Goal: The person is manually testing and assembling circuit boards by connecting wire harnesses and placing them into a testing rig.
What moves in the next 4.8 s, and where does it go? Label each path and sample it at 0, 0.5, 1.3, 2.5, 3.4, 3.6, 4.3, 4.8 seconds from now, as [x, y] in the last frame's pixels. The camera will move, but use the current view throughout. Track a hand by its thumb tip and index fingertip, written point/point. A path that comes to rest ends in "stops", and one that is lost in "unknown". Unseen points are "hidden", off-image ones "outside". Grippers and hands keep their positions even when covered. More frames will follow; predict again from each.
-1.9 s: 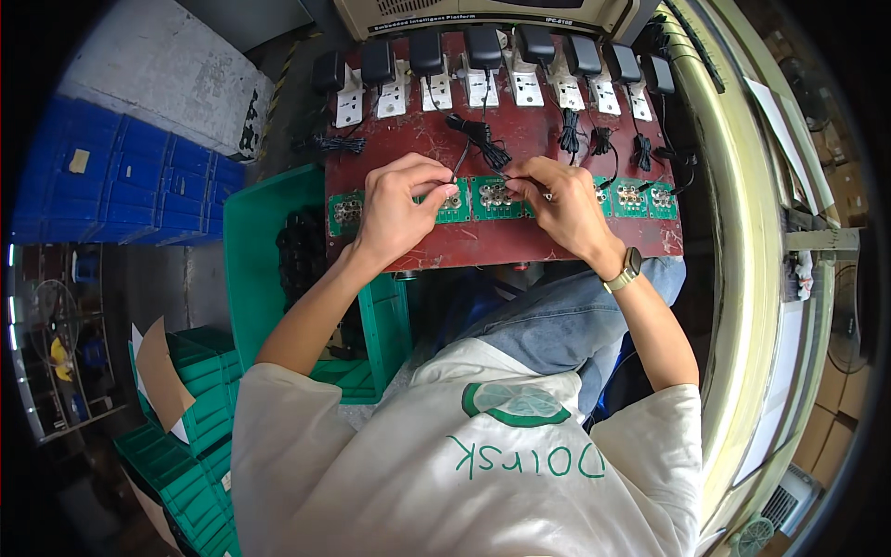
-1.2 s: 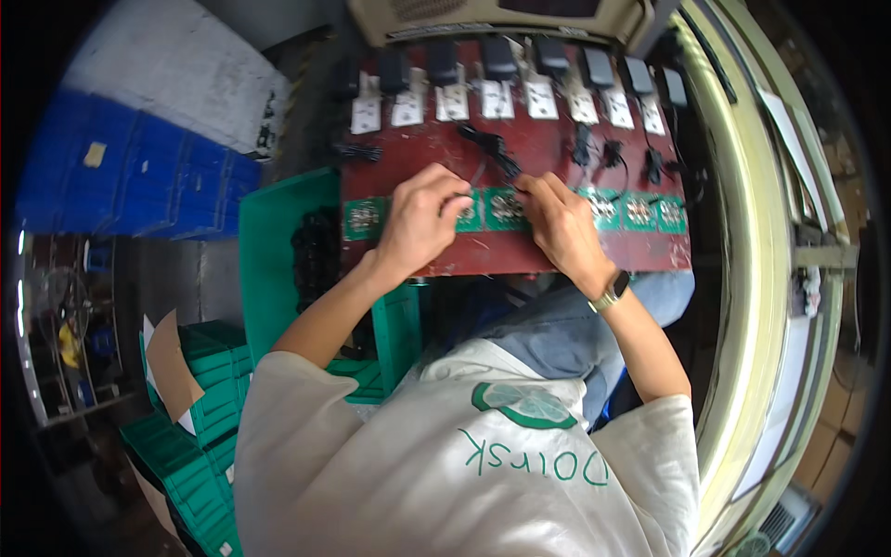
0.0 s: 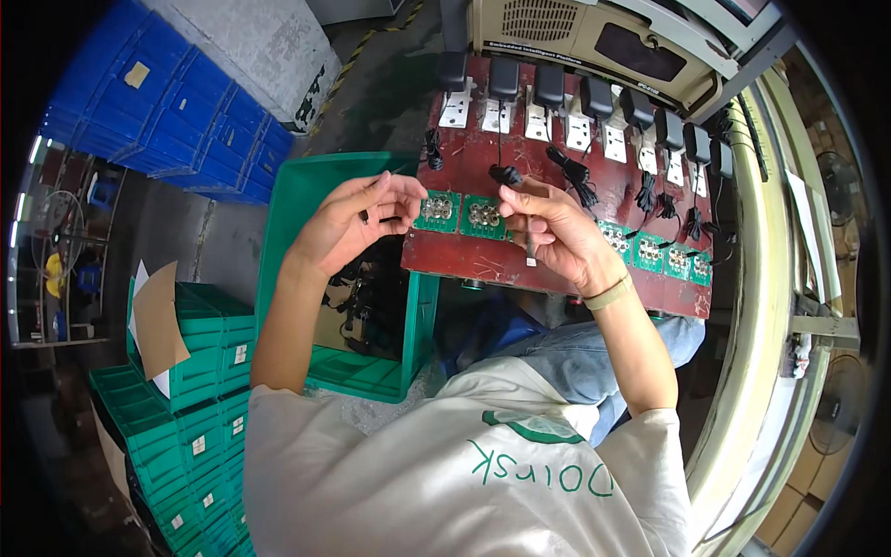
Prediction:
left hand: [387, 178]/[417, 197] [414, 238]/[423, 238] [429, 196]/[427, 184] [414, 276]/[405, 264] [590, 261]/[589, 239] [600, 239]/[604, 222] [662, 184]/[656, 190] [672, 254]/[677, 245]
right hand: [514, 193]/[500, 191] [513, 248]/[506, 240] [514, 206]/[506, 196] [489, 211]/[491, 201] [652, 249]/[657, 243] [644, 251]/[649, 249] [674, 223]/[682, 226] [699, 265]/[701, 266]

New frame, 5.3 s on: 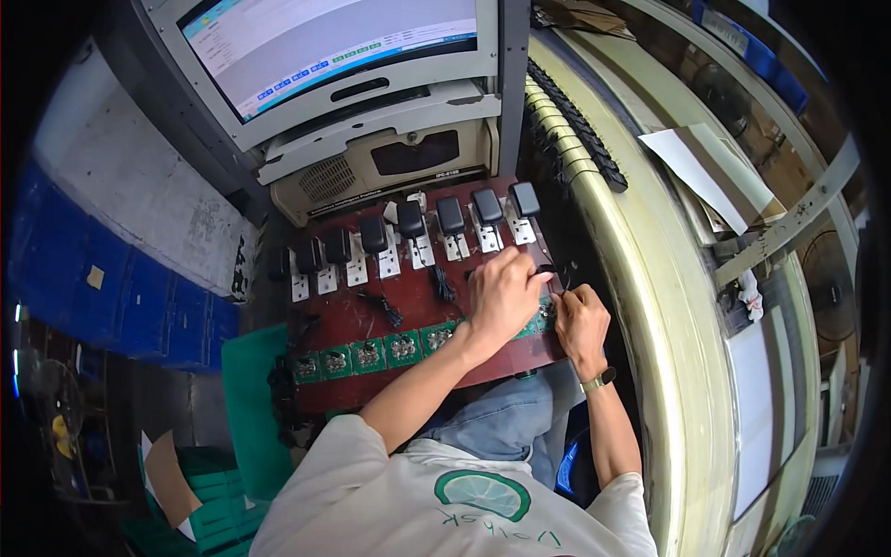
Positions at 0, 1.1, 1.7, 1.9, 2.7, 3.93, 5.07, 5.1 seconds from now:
black power adapter with cable: [409, 219] [423, 216] [502, 166] [692, 405] [699, 513] [699, 513] hidden hidden
black power adapter with cable: [450, 214] [462, 214] [531, 164] [700, 427] [695, 538] [695, 538] hidden hidden
black power adapter with cable: [487, 206] [499, 201] [724, 417] [707, 550] outside outside hidden hidden
black power adapter with cable: [525, 199] [535, 194] [761, 413] [727, 544] outside outside hidden hidden
black power adapter with cable: hidden hidden hidden hidden hidden [705, 437] [519, 210] [506, 203]
black power adapter with cable: hidden hidden hidden hidden hidden [685, 437] [535, 234] [522, 224]
black power adapter with cable: hidden hidden hidden hidden hidden [681, 413] [470, 482] [470, 483]
black power adapter with cable: hidden hidden hidden hidden hidden [713, 413] [514, 435] [513, 436]
left hand: [536, 285]/[527, 283] [474, 237]/[449, 202] [520, 209]/[513, 141] [661, 436]/[704, 390] [700, 291]/[711, 272] [701, 432]/[693, 412] [498, 438]/[523, 456] [499, 440]/[524, 458]
right hand: [558, 299]/[565, 307] [484, 209]/[520, 202] [689, 420]/[703, 393] [718, 541]/[708, 534] [698, 461]/[717, 457] [693, 433]/[699, 442] [541, 250]/[534, 209] [536, 237]/[525, 197]

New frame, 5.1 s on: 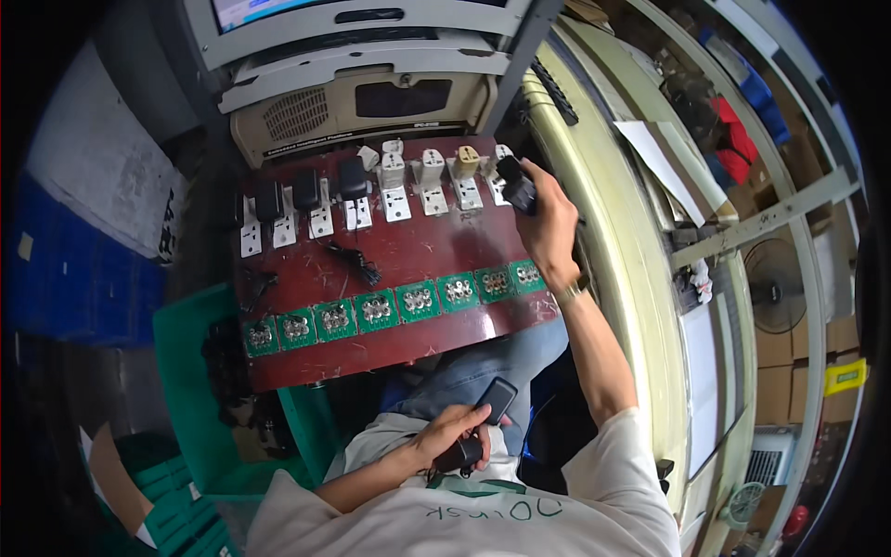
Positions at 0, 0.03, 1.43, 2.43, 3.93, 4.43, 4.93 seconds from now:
black power adapter with cable: [511, 171] [496, 162] [469, 162] stops
black power adapter with cable: [522, 196] [507, 185] [512, 153] [506, 161] stops
black power adapter with cable: [457, 454] [456, 455] [435, 452] [482, 231] [430, 168] stops
black power adapter with cable: [494, 401] [493, 402] [471, 406] [377, 281] [414, 229] [401, 148] [398, 159]
left hand: [480, 405]/[503, 422] [481, 407]/[504, 423] [458, 412]/[486, 427] [383, 300]/[409, 281] [445, 251]/[446, 251] [462, 252]/[441, 228] [441, 320]/[465, 319]
right hand: [521, 213]/[522, 172] [515, 200]/[512, 158] [521, 175]/[518, 142] [481, 240]/[491, 214] [425, 205]/[427, 164] [402, 154]/[416, 145] [389, 168]/[403, 159]

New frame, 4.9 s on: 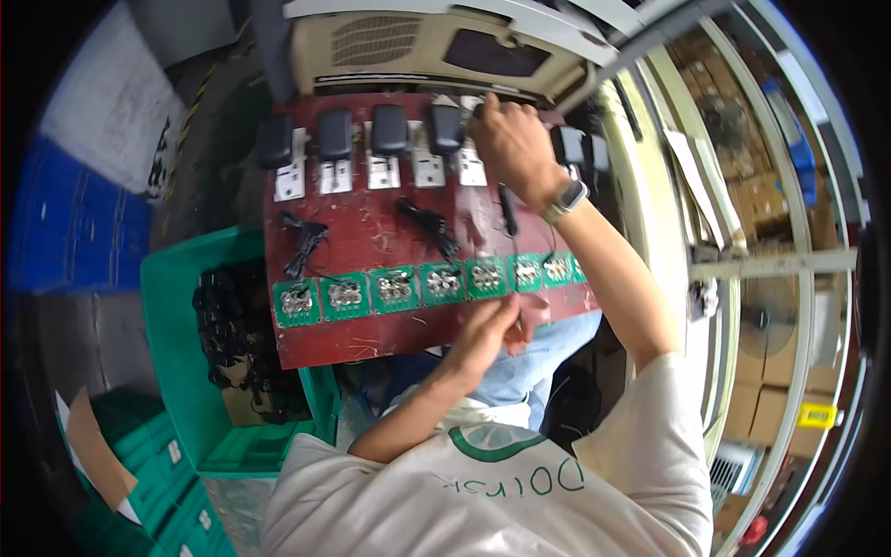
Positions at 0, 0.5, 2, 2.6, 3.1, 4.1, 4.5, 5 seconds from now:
left hand: [518, 302]/[537, 303] [488, 278]/[489, 264] [474, 266]/[475, 258] [486, 275]/[485, 260] [583, 260]/[579, 256] [580, 235]/[578, 228] [554, 239]/[561, 236] [543, 238]/[544, 236]
right hand: [472, 126]/[487, 120] [557, 234]/[565, 241] [525, 264]/[526, 255] [553, 239]/[559, 221] [584, 223]/[575, 235] [631, 254]/[623, 250] [582, 246]/[580, 241] [580, 250]/[582, 244]

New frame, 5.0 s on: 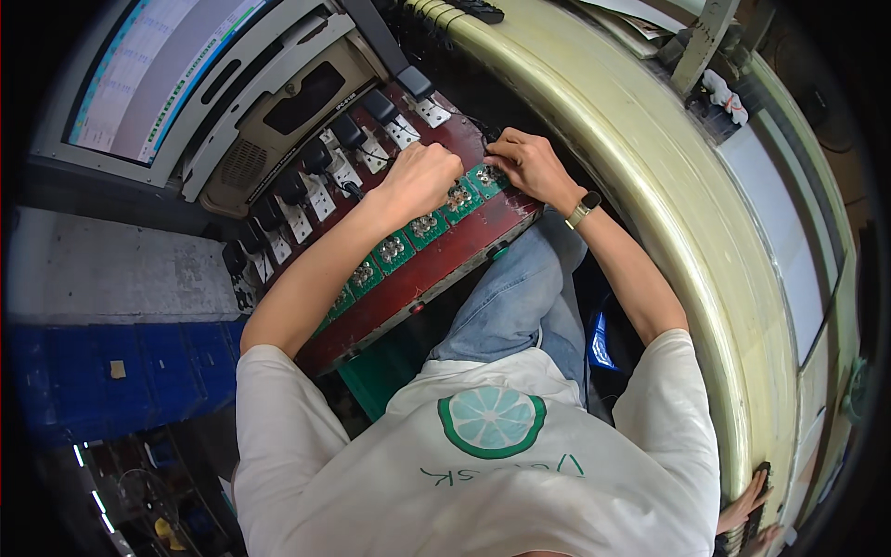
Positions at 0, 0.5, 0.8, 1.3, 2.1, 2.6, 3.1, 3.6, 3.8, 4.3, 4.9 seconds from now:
black power adapter with cable: [234, 256] [234, 256] [234, 256] [234, 256] [234, 256] [234, 256] [234, 256] [234, 256] [251, 244] [247, 246] [166, 264]
black power adapter with cable: [248, 237] [248, 237] [248, 237] [248, 237] [248, 237] [248, 237] [248, 237] [248, 237] [248, 237] [251, 235] [175, 250]
black power adapter with cable: [266, 213] [266, 213] [266, 213] [266, 213] [266, 213] [266, 213] [266, 213] [266, 213] [266, 213] [274, 209] [180, 218]
black power adapter with cable: [290, 185] [290, 185] [290, 185] [290, 185] [290, 185] [290, 185] [290, 185] [290, 185] [295, 183] [307, 179] [520, 243]
left hand: [437, 180]/[441, 177] [449, 189]/[446, 185] [456, 196]/[461, 189] [330, 307]/[321, 301] [307, 282]/[299, 284] [298, 336]/[292, 328] [277, 329]/[272, 329] [248, 249]/[225, 229] [276, 251]/[251, 217] [277, 244]/[253, 222] [196, 268]/[175, 234]
right hand: [493, 160]/[492, 153] [493, 164]/[493, 156] [509, 175]/[515, 160] [484, 264]/[499, 256] [380, 263]/[377, 260] [324, 275]/[330, 259] [328, 312]/[328, 306] [303, 279]/[294, 251] [294, 220]/[261, 186] [295, 224]/[278, 185] [204, 241]/[195, 189]

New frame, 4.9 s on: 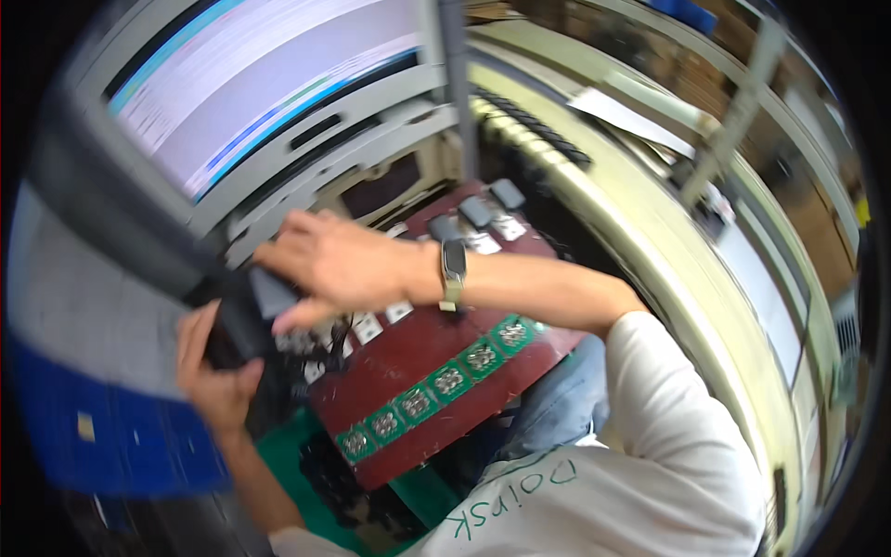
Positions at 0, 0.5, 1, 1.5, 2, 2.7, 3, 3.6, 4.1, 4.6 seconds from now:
black power adapter with cable: [220, 345] [731, 322] [758, 383] [758, 383] hidden hidden hidden hidden hidden hidden
black power adapter with cable: [248, 331] [745, 347] [760, 399] [760, 399] hidden hidden hidden hidden hidden hidden
black power adapter with cable: [273, 290] [787, 381] [803, 373] [819, 364] hidden hidden hidden hidden hidden hidden
black power adapter with cable: [619, 347] [765, 389] hidden hidden hidden hidden hidden hidden hidden hidden
black power adapter with cable: hidden hidden hidden hidden hidden [602, 192] [682, 296] [706, 316] [487, 552] [257, 365]
black power adapter with cable: hidden hidden hidden hidden hidden [610, 205] [697, 318] [722, 337] outside [284, 363]
black power adapter with cable: hidden hidden hidden hidden [712, 176] [615, 217] [714, 335] [746, 397] [649, 502] [445, 392]
black power adapter with cable: hidden [620, 172] [620, 172] [620, 172] [620, 172] [617, 231] [714, 352] [748, 388] [644, 459] [470, 334]
left hand: [272, 361]/[230, 307] [711, 375]/[733, 314] [766, 354]/[768, 336] [729, 338]/[747, 334] [686, 210]/[700, 214] [612, 190]/[592, 182] [695, 293]/[664, 266] [718, 357]/[718, 320] outside/[532, 541] [290, 357]/[277, 352]
right hand: [292, 328]/[280, 256] [761, 385]/[768, 361] [766, 403]/[776, 394] [726, 360]/[736, 353] [758, 398]/[763, 400] [726, 355]/[731, 357] [730, 337]/[724, 360] [747, 404]/[759, 366] [659, 487]/[634, 467] [455, 397]/[445, 362]

